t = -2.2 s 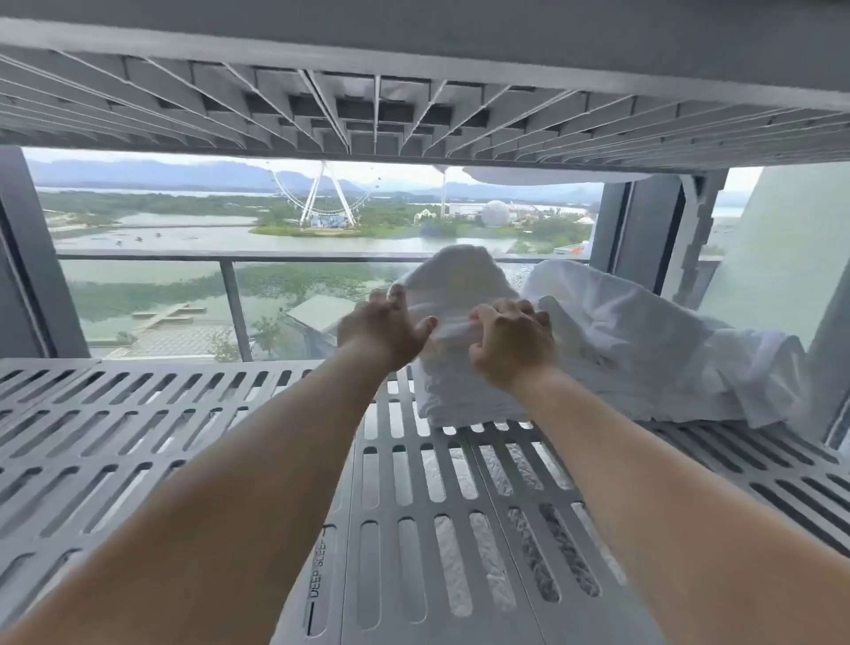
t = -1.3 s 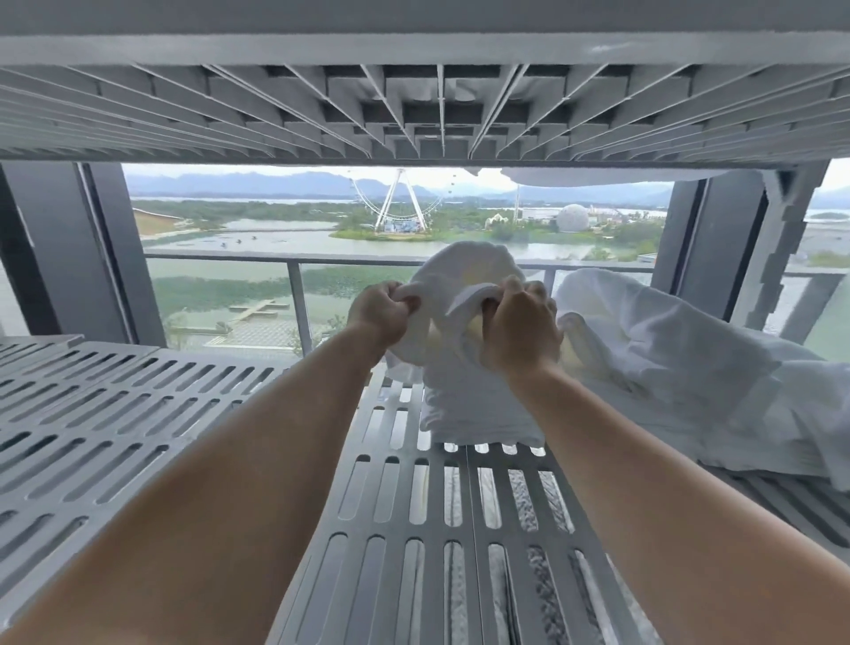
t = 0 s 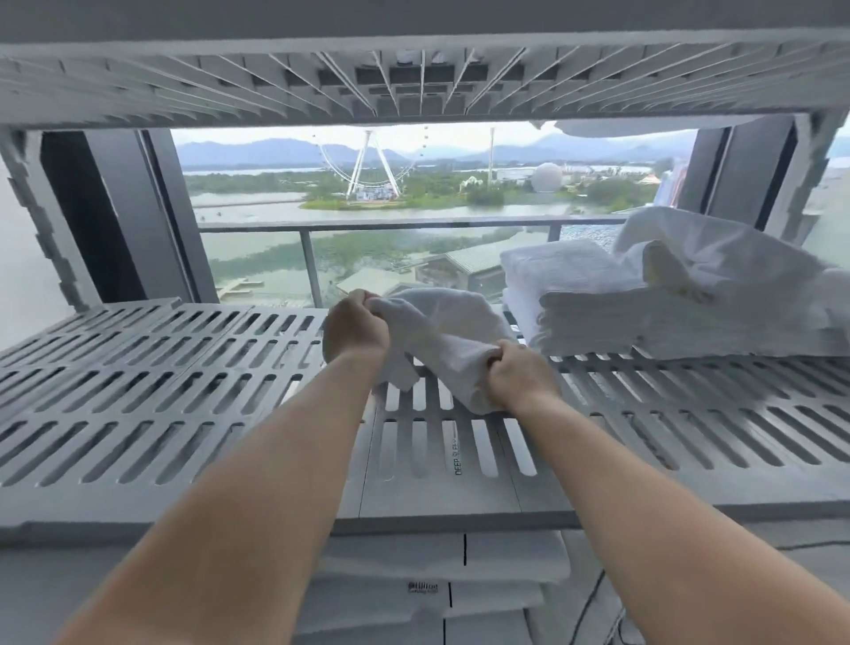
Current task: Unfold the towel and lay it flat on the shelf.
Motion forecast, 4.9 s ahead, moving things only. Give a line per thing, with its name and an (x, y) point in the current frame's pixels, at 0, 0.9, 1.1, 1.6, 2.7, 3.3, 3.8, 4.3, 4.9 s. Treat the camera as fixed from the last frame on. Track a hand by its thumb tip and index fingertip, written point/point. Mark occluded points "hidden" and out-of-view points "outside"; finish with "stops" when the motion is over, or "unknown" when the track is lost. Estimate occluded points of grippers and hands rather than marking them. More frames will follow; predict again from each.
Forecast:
white towel: (438, 332) (419, 352) stops
white towel: (711, 259) (711, 259) (711, 259) (711, 259) (688, 257) (697, 253) (710, 246) (715, 261) (681, 302)
left hand: (363, 311)/(376, 304) (537, 310)/(525, 315) (578, 305)/(565, 308) (680, 269)/(661, 247) (668, 262)/(659, 239) (663, 241)/(686, 224) (685, 230)/(713, 219) (694, 233)/(726, 223) (654, 295)/(691, 286)
right hand: (502, 357)/(492, 359) (573, 355)/(569, 364) (616, 338)/(611, 349) (739, 294)/(736, 287) (759, 258)/(739, 246) (776, 241)/(754, 235) (818, 239)/(800, 226) outside/(832, 228) (842, 294)/(812, 281)

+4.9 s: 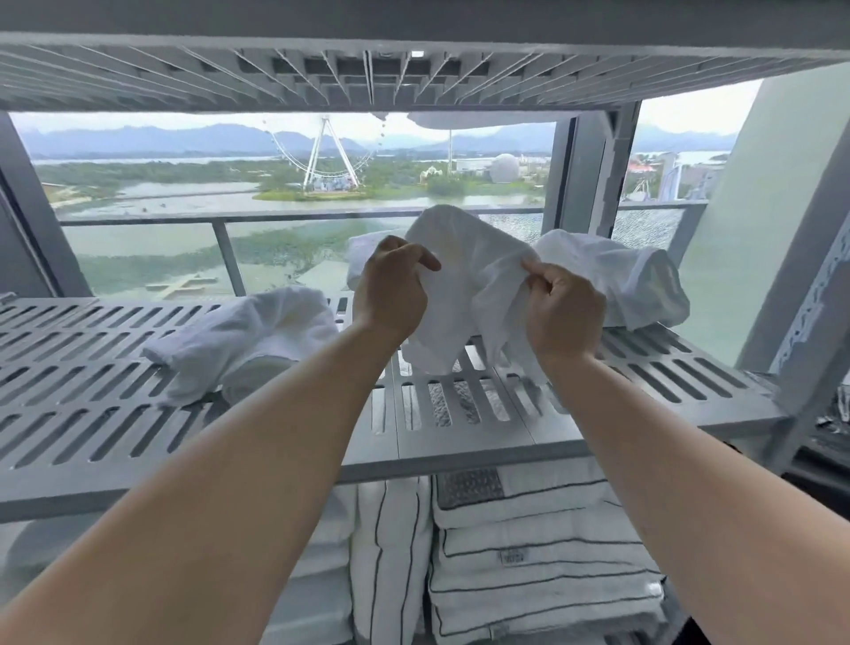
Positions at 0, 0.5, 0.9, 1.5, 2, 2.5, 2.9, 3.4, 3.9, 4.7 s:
white towel: (467, 282) (475, 338) (433, 352) stops
white towel: (622, 277) (622, 277) (622, 277) (598, 266) (585, 276) (601, 267) (630, 290) (618, 322) (579, 330) (596, 319)
left hand: (400, 274)/(434, 266) (407, 310)/(420, 301) (522, 291)/(519, 284) (597, 285)/(578, 268) (573, 269)/(559, 253) (572, 264)/(556, 226) (598, 276)/(593, 271) (630, 302)/(616, 311) (616, 355)/(599, 352) (419, 413)/(384, 378)
right hand: (544, 270)/(531, 259) (571, 341)/(544, 320) (576, 306)/(574, 314) (636, 264)/(663, 241) (648, 256)/(650, 263) (676, 238)/(660, 246) (708, 281)/(696, 286) (713, 327)/(699, 290) (717, 361)/(690, 324) (493, 391)/(489, 368)

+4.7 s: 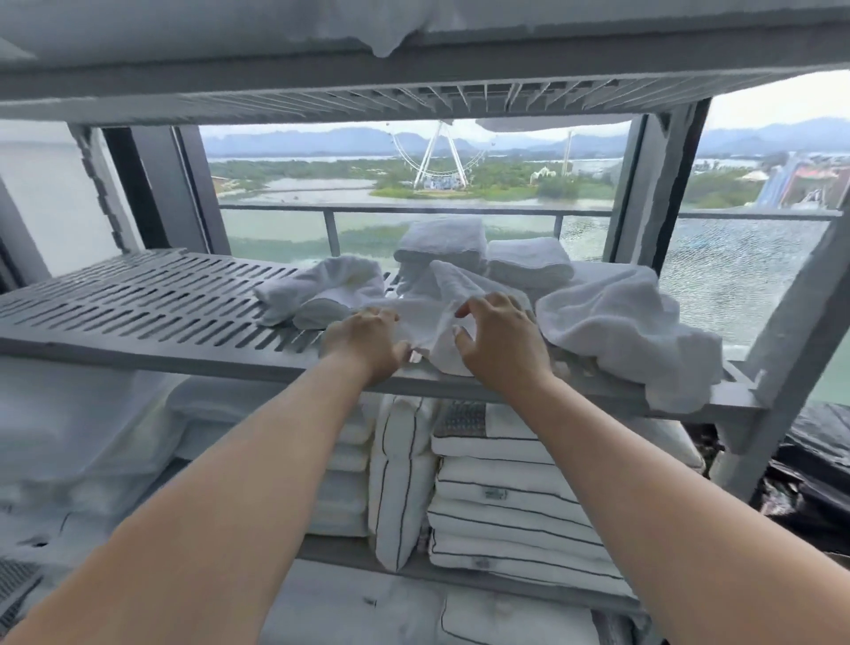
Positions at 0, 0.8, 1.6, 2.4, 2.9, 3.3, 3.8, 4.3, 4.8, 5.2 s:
white towel: (325, 290) (325, 290) (327, 292) (331, 287) (318, 280) (297, 270) (288, 277) (274, 297) (292, 299) (283, 300)
left hand: (409, 341)/(393, 317) (267, 330)/(253, 309) (303, 294)/(301, 278) (273, 275)/(294, 268) (248, 278)/(274, 259) (231, 244)/(229, 232) (218, 251)/(243, 245) (196, 247)/(209, 249) (251, 286)/(259, 280) (214, 301)/(252, 286)
right hand: (456, 328)/(461, 314) (297, 320)/(327, 301) (323, 279)/(338, 275) (307, 304)/(333, 274) (321, 294)/(319, 297) (322, 295)/(322, 293) (321, 282)/(325, 290) (305, 287)/(310, 295) (305, 287)/(314, 298) (290, 303)/(310, 307)

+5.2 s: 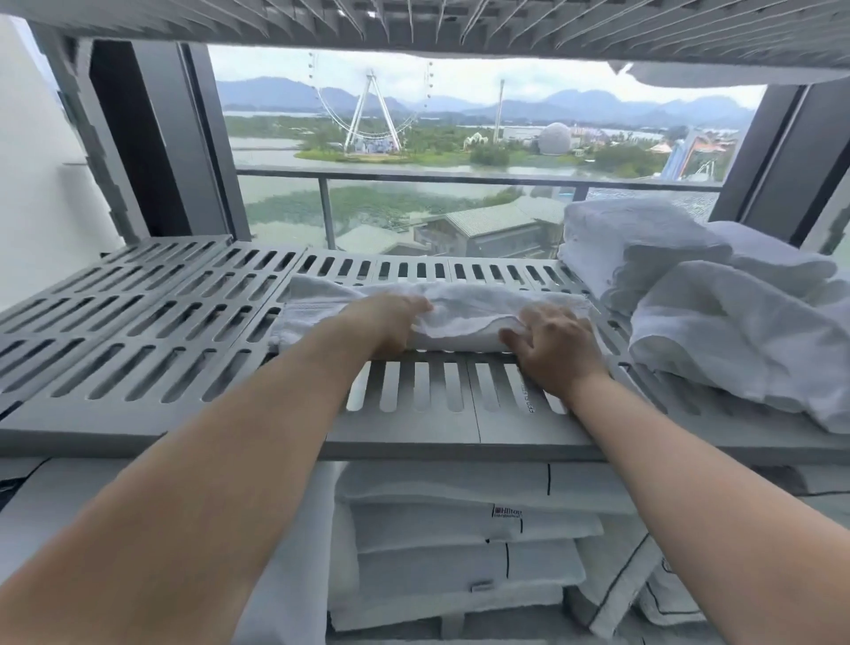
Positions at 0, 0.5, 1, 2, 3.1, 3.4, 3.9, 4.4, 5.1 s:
white towel: (452, 317) (470, 343) (466, 346) (447, 342) (453, 358) (454, 338) (455, 365) (458, 368) (460, 355)
left hand: (390, 331)/(431, 302) (387, 326)/(383, 345) (379, 324)/(391, 328) (338, 313)/(359, 308) (345, 309)/(363, 315) (342, 262)/(358, 273) (360, 270)/(366, 258) (370, 276)/(377, 278) (368, 258)/(375, 263)
right hand: (511, 329)/(525, 330) (578, 339)/(555, 332) (557, 367)/(537, 347) (556, 367)/(543, 361) (562, 325)/(552, 321) (567, 266)/(546, 255) (522, 268)/(512, 268) (519, 284)/(520, 284) (495, 273)/(502, 274)

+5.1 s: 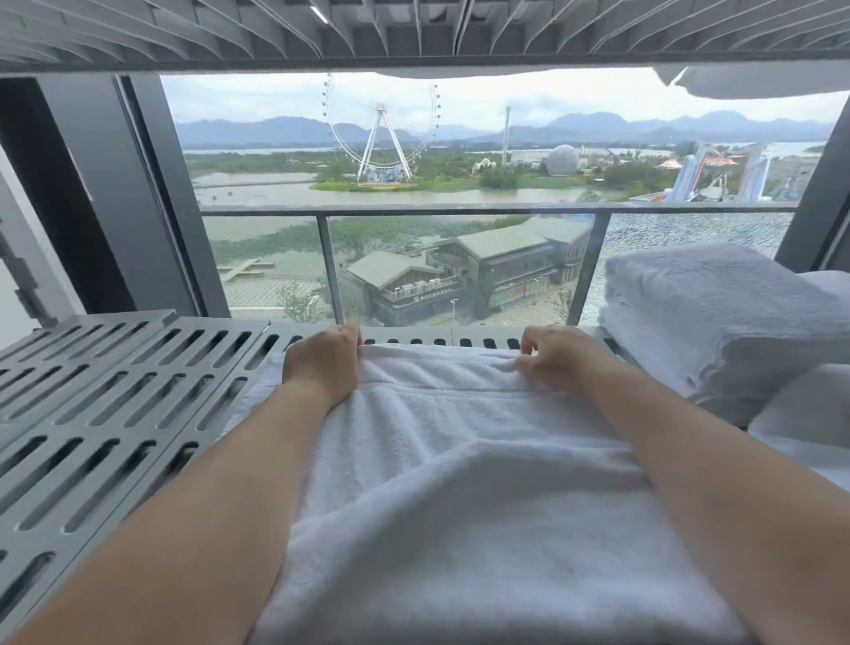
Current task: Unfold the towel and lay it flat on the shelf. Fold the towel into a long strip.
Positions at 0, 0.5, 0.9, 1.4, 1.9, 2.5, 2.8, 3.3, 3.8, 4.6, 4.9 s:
white towel: (471, 479) (467, 479) (460, 469) (450, 454) (464, 443) (483, 467) (463, 508) (449, 558) (436, 570) (439, 527) (439, 527)
left hand: (342, 343)/(352, 347) (338, 336)/(346, 340) (339, 331)/(347, 335) (382, 348)/(362, 343) (391, 376)/(381, 380) (365, 554)/(403, 546) outside/(302, 629) outside outside (371, 468)/(356, 427) (331, 421)/(316, 393)
right hand: (517, 359)/(526, 357) (531, 346)/(539, 354) (529, 340)/(533, 343) (492, 340)/(497, 348) (512, 379)/(545, 423) (595, 451)/(612, 486) (661, 617)/outside outside outside (409, 423)/(401, 379) (384, 427)/(401, 387)

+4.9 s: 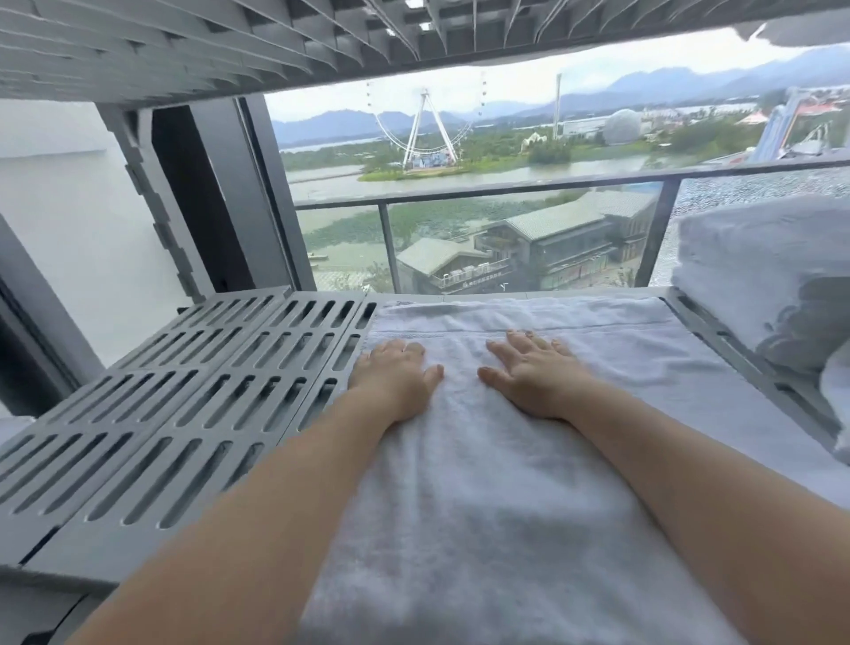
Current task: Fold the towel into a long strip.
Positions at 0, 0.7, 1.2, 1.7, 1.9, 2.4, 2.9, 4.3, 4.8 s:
white towel: (518, 459) (501, 436) (476, 422) (491, 417) (489, 414) (485, 409) (474, 418) (511, 413) (527, 405)
left hand: (437, 364)/(418, 346) (399, 342)/(399, 341) (371, 331)/(380, 308) (386, 325)/(388, 324) (379, 329)/(394, 321) (383, 329)/(390, 334) (369, 325)/(384, 321) (444, 328)/(427, 304) (449, 297)/(450, 289)
right hand: (480, 369)/(489, 340) (430, 314)/(415, 300) (405, 304)/(404, 304) (421, 301)/(413, 305) (419, 304)/(404, 310) (398, 285)/(402, 289) (393, 295)/(401, 298) (500, 287)/(507, 294) (489, 296)/(499, 296)

